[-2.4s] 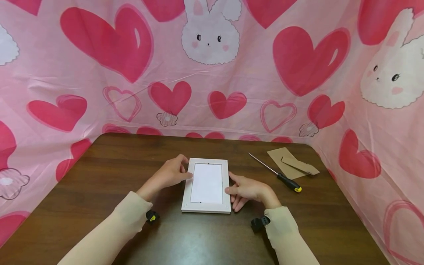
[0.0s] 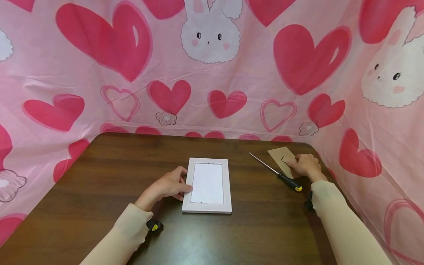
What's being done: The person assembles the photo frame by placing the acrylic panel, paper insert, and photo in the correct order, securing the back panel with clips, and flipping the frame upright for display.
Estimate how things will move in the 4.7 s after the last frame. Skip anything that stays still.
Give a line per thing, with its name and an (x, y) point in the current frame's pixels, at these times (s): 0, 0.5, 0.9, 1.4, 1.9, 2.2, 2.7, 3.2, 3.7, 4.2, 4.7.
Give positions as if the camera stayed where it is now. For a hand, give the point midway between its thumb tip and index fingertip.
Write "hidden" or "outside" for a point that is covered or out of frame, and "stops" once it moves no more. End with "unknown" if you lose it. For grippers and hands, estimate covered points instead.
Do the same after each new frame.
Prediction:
brown cardboard back panel with stand: (288, 162) (291, 162) (292, 162) (294, 160) (294, 161) (290, 153) (274, 151) (254, 158) (236, 168) (219, 176) (211, 180)
right hand: (295, 160) (301, 163) (304, 161) (305, 158) (307, 155) (304, 148) (285, 147) (264, 154) (246, 164) (229, 173) (222, 175)

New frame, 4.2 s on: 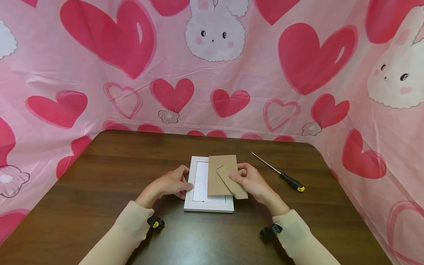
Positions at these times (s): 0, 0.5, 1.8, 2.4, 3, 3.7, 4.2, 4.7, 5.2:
brown cardboard back panel with stand: (223, 175) (216, 179) (209, 181) stops
right hand: (232, 172) (225, 175) (219, 174) (219, 174) (219, 174) (216, 176) stops

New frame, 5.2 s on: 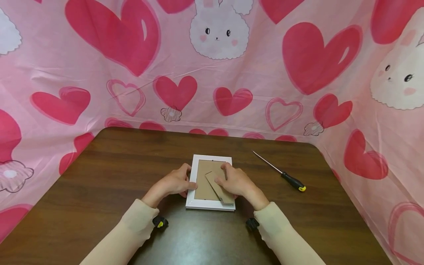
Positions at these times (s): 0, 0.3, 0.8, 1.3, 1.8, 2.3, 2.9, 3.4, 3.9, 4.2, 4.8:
screwdriver with black and yellow handle: (282, 173) (282, 173) (282, 173) (282, 172) (281, 173) (273, 162) (254, 164) (247, 166) stops
right hand: (218, 175) (223, 170) (271, 163) (286, 173) (286, 177) (275, 166) (255, 167) (249, 168) stops

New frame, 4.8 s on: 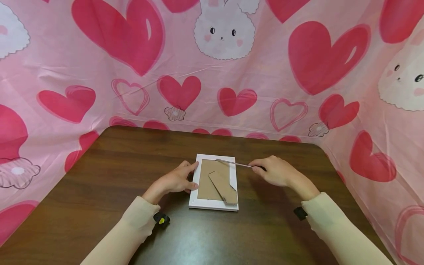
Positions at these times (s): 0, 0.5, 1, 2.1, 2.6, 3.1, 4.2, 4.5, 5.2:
screwdriver with black and yellow handle: (254, 167) (254, 167) (252, 163) (250, 162) (250, 163) (248, 164) (244, 168) stops
right hand: (251, 169) (252, 169) (251, 166) (247, 166) (246, 166) (244, 166) (243, 172) (243, 174) (240, 171)

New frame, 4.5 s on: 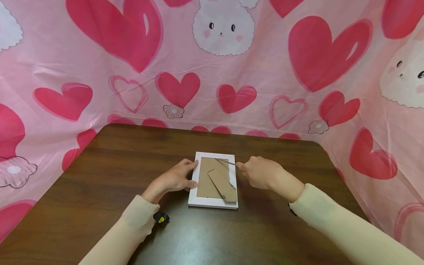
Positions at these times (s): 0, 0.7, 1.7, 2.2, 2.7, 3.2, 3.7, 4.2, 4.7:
screwdriver with black and yellow handle: (243, 167) (243, 168) (242, 174) (241, 176) (240, 178) stops
right hand: (243, 172) (240, 169) (238, 177) (239, 182) (241, 186) stops

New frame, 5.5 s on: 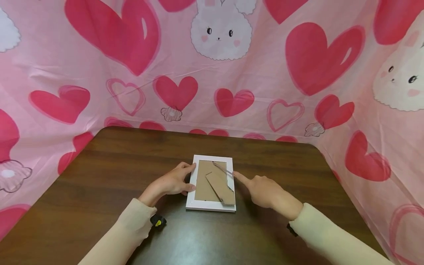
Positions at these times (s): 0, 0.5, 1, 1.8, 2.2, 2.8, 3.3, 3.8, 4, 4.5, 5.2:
screwdriver with black and yellow handle: (240, 179) (243, 183) (237, 185) (234, 183) (233, 186) (232, 191) (230, 193) (227, 194) stops
right hand: (243, 183) (241, 185) (235, 189) (232, 187) (234, 189) (236, 192) (235, 195) (230, 197) (230, 199) stops

